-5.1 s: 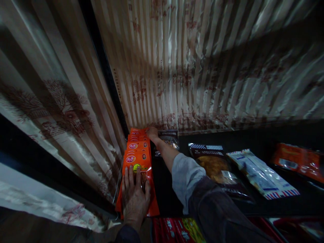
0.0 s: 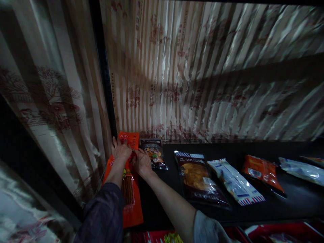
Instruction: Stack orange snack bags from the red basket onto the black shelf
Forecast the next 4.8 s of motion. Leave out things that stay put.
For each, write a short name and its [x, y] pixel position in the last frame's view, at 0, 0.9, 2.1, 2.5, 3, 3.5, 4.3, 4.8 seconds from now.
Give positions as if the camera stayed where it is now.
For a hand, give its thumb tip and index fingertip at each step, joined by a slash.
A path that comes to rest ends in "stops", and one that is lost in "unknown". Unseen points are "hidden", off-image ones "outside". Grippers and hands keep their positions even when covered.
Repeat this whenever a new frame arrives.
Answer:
right hand: [135, 158]/[132, 152] [134, 161]/[134, 151] [133, 162]/[133, 154] [135, 160]/[133, 157] [136, 162]/[134, 151] [134, 164]/[132, 154] stops

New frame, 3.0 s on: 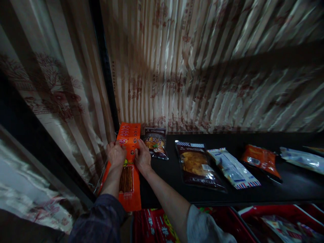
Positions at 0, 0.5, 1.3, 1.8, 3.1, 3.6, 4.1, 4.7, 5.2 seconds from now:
left hand: [121, 145]/[118, 142] [120, 145]/[117, 140] [119, 144]/[120, 141] [127, 157]/[122, 150] [121, 156]/[117, 152] [117, 160]/[114, 157] [120, 163]/[115, 158] [119, 161]/[114, 154] [119, 161]/[115, 152]
right hand: [138, 150]/[136, 140] [137, 152]/[134, 143] [134, 152]/[135, 143] [134, 151]/[134, 144] [134, 152]/[135, 144] [135, 153]/[136, 148] [136, 154]/[138, 147] stops

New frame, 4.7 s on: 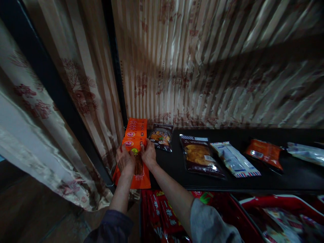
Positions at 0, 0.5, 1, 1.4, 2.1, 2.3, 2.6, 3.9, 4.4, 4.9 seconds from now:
left hand: [130, 151]/[125, 145] [129, 151]/[125, 144] [129, 149]/[126, 143] [128, 149]/[127, 143] [131, 152]/[126, 147] [131, 152]/[126, 147] [131, 153]/[127, 147] [132, 161]/[125, 152] [132, 161]/[127, 153] [133, 163]/[129, 155]
right hand: [144, 145]/[146, 139] [144, 145]/[146, 139] [144, 145]/[146, 139] [144, 146]/[146, 139] [143, 147]/[147, 140] [143, 148]/[147, 141] [144, 151]/[145, 142] [144, 156]/[146, 151] stops

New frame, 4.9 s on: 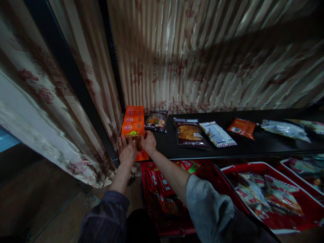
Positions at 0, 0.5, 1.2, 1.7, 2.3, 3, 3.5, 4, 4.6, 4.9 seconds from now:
left hand: [134, 142]/[129, 136] [137, 145]/[129, 136] [137, 145]/[129, 137] [138, 145]/[129, 137] [137, 144]/[129, 136] [136, 144]/[130, 135] [136, 142]/[127, 133] [130, 134]/[122, 130] stops
right hand: [143, 137]/[144, 133] [143, 137]/[144, 132] [142, 137]/[141, 135] [141, 135]/[140, 133] [143, 135]/[142, 130] [143, 135]/[142, 130] [143, 135]/[144, 128] [143, 135]/[144, 127] [142, 135]/[143, 125] [142, 135]/[143, 125]

